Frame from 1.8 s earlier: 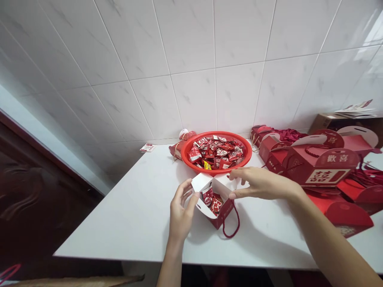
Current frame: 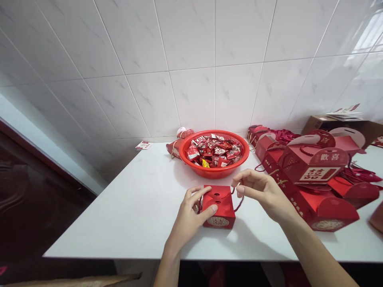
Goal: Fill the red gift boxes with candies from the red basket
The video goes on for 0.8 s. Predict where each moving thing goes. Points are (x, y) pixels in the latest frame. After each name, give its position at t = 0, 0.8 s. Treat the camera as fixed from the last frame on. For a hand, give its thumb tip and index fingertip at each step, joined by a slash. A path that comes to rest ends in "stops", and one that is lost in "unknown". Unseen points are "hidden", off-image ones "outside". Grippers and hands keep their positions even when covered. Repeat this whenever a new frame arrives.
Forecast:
left hand: (214, 204)/(210, 188) (232, 200)/(230, 176)
right hand: (237, 187)/(235, 183) (218, 182)/(219, 190)

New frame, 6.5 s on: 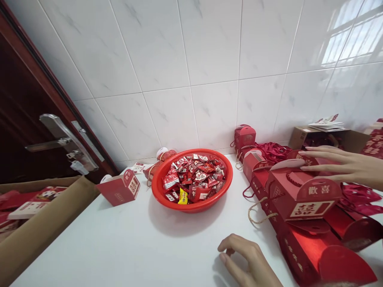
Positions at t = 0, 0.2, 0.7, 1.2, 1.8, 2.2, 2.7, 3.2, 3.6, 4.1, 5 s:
red gift box with double-happiness label and rounded flaps: (323, 159) (331, 167) (197, 257) (191, 270) (183, 278) (185, 259) (184, 256) stops
red candy packet with white label: hidden hidden hidden hidden hidden hidden (198, 186) (196, 187) (196, 189) (210, 182) (220, 184)
right hand: (224, 254)/(220, 259) (220, 256)/(218, 261) (209, 261)/(207, 224) (197, 254)/(194, 240) (193, 264)/(188, 246) (204, 238)/(206, 239) (215, 197)/(217, 198) (200, 188)/(208, 183) (208, 193)/(206, 188) (213, 185)/(218, 179) (219, 186)/(224, 182)

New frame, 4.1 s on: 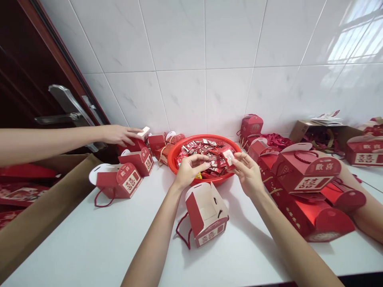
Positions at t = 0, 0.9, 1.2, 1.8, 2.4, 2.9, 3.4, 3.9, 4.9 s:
red candy packet with white label: (228, 158) (238, 160) (237, 161) (230, 162) (237, 160) (237, 159) (237, 160) (237, 161) (204, 221)
yellow wrapped candy: (199, 175) (199, 175) (198, 173) (212, 156) (229, 145) (228, 146) (227, 146) (225, 148) (211, 204)
left hand: (213, 165)/(210, 161) (197, 171)/(202, 166) (200, 177)/(203, 167) (218, 153)/(211, 147) (198, 159)/(202, 158) (194, 171)/(195, 164) (199, 163)/(194, 167) (212, 187)/(213, 186) (187, 206)/(196, 186)
right hand: (232, 160)/(235, 156) (239, 160)/(240, 158) (238, 162)/(240, 160) (231, 165)/(231, 161) (237, 160)/(238, 160) (237, 160)/(238, 161) (238, 161)/(238, 160) (237, 161)/(239, 162) (215, 196)/(213, 194)

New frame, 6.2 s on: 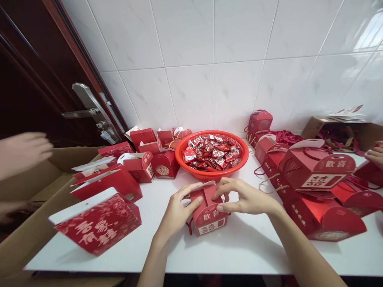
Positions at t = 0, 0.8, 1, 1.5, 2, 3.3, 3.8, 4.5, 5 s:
red gift box with double-happiness label and rounded flaps: (208, 210) (209, 211) (210, 207) (211, 206) (210, 208) (271, 118) (267, 125) (270, 128) (270, 128)
red floral gift box with gold calligraphy: (99, 223) (99, 223) (99, 223) (99, 223) (99, 223) (99, 223) (99, 223) (99, 223) (107, 219)
left hand: (202, 196)/(204, 183) (203, 200)/(203, 191) (204, 196)/(205, 187) (193, 205)/(189, 187) (218, 193)/(214, 164) unknown
right hand: (216, 210)/(215, 203) (215, 199)/(227, 198) (223, 187)/(227, 187) (210, 204)/(211, 198) (205, 193)/(212, 191) (278, 101)/(276, 104) (270, 119)/(270, 119) (228, 106)/(227, 106) (192, 154)/(189, 154)

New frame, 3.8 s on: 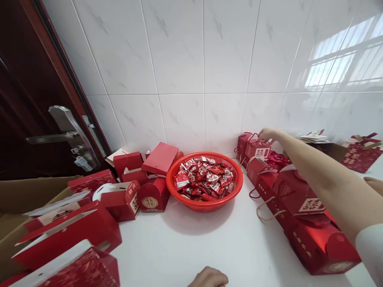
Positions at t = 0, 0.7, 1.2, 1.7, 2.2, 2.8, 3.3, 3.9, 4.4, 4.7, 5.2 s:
red floral gift box with gold calligraphy: (73, 271) (73, 271) outside (148, 255) (202, 255) (198, 243) (206, 244) stops
handful of red wrapped candies: hidden hidden hidden hidden hidden hidden hidden (205, 178) (218, 169) (218, 168) (208, 177)
right hand: (258, 142)/(259, 142) (221, 132)/(220, 131) (193, 189)/(189, 189) (211, 217)/(206, 207) (208, 223)/(215, 223) (212, 191)/(214, 194) (201, 203)/(195, 190) (205, 179)/(201, 179) (220, 164)/(219, 161) (221, 164)/(221, 161) (206, 179)/(205, 177)

